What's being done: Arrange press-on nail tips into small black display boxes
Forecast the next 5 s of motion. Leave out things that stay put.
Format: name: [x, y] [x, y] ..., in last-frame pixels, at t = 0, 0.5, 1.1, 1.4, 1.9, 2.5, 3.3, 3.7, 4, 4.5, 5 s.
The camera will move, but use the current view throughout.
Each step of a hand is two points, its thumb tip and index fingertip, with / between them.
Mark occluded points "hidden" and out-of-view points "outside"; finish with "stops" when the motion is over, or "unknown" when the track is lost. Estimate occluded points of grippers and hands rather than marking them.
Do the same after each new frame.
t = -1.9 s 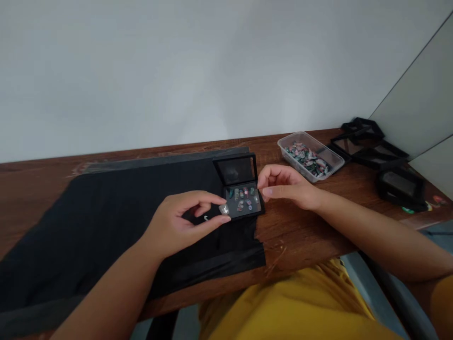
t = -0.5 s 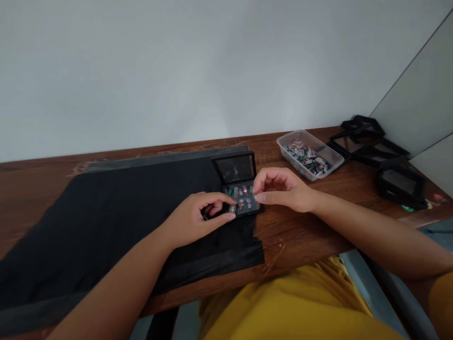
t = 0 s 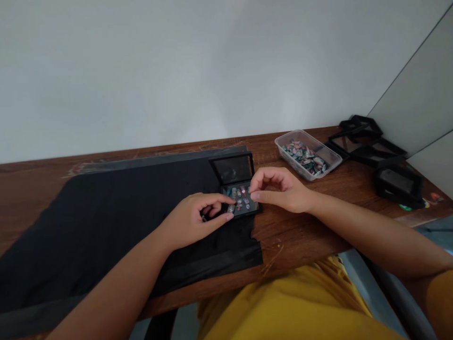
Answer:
small glossy nail tip: hidden hidden hidden hidden hidden hidden [269, 185] [268, 185] [260, 187] [236, 192] [232, 204]
left hand: [230, 212]/[233, 207] [230, 211]/[231, 207] [229, 209]/[227, 209] [229, 207]/[225, 212] [226, 207]/[222, 213] [223, 204]/[219, 210] [221, 205]/[217, 209] [225, 207]/[222, 207] [223, 205]/[220, 208] [231, 202]/[227, 194] [230, 200]/[231, 198]
right hand: [243, 204]/[255, 195] [241, 202]/[254, 195] [270, 174]/[259, 160] [260, 172]/[250, 160] [257, 172]/[251, 164] [259, 166]/[251, 160] [271, 174]/[266, 170] [269, 186]/[268, 185] [269, 180]/[266, 182] [228, 199]/[241, 196] [222, 216]/[233, 209]

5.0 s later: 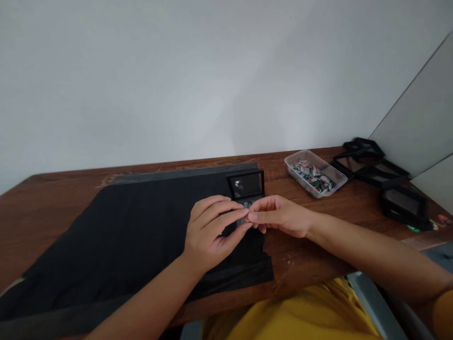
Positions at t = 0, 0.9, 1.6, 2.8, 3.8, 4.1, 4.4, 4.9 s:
black display box with nail tips: [248, 204] [248, 204] [248, 204] [248, 204] [248, 204] [248, 204] [248, 204] [248, 215]
small glossy nail tip: [247, 217] [244, 220] [243, 224] [231, 216] [241, 224] [245, 224] stops
left hand: [244, 214]/[246, 212] [239, 215]/[241, 221] [250, 225]/[248, 216] [235, 215]/[239, 210] [239, 226]/[241, 223] [234, 219]/[232, 217] [220, 194]/[211, 198] [231, 196]/[233, 190]
right hand: [242, 228]/[247, 222] [239, 232]/[239, 225] [235, 231]/[242, 229] [241, 234]/[240, 227] [250, 207]/[248, 208] [262, 187]/[256, 167] [257, 182]/[251, 163] [256, 187]/[249, 182]

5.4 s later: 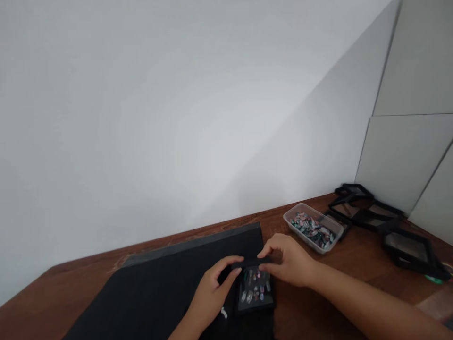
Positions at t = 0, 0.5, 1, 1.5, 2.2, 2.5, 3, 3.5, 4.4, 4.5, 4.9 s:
left hand: [237, 265]/[242, 260] [236, 266]/[238, 262] [240, 268]/[238, 263] [242, 270]/[241, 264] [257, 296]/[249, 258] [259, 295]/[251, 260] [246, 300]/[245, 257] [247, 303]/[243, 256] [249, 307]/[243, 259] [249, 307]/[243, 259] [248, 315]/[243, 259]
right hand: [256, 269]/[256, 261] [251, 265]/[251, 261] [251, 269]/[251, 260] [257, 262]/[261, 266] [258, 264]/[266, 265] [259, 266]/[267, 267] [256, 280]/[266, 278] [257, 307]/[268, 299] [260, 309]/[267, 301] [260, 310]/[266, 301] [259, 312]/[258, 298]

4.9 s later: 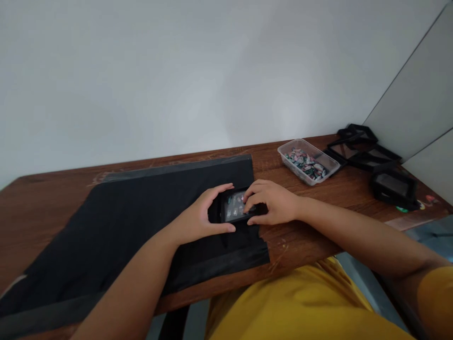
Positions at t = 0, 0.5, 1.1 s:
right hand: [245, 223]/[245, 215] [243, 223]/[241, 214] [244, 221]/[233, 198]

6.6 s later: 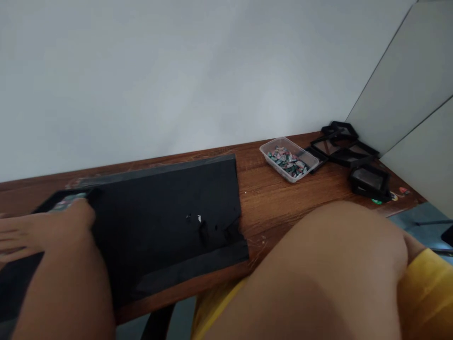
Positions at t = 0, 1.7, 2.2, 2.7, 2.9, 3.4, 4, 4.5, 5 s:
empty black display box: [369, 178] [369, 178] [369, 180] [382, 184] [366, 198] [225, 171] [229, 174] stops

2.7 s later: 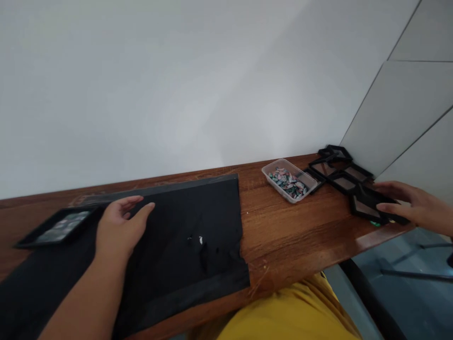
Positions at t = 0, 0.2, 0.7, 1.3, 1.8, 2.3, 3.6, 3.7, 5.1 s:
empty black display box: [379, 204] [363, 219] [229, 192] [232, 195] [232, 193] [232, 195] [224, 196] [233, 191] [228, 189]
left hand: [153, 200]/[141, 198] [168, 200]/[158, 195] [233, 204]/[240, 184] [237, 206]/[238, 184] [227, 204]/[221, 204] [230, 206]/[222, 207] [229, 202]/[216, 206] [228, 208]/[214, 196] [229, 207]/[223, 178]
right hand: [374, 201]/[368, 189] [359, 227]/[340, 197] [214, 194]/[233, 178] [226, 200]/[237, 177] [222, 204]/[236, 179] [222, 206]/[238, 182] [219, 211]/[230, 183] [228, 193]/[228, 189] [231, 192]/[230, 193]

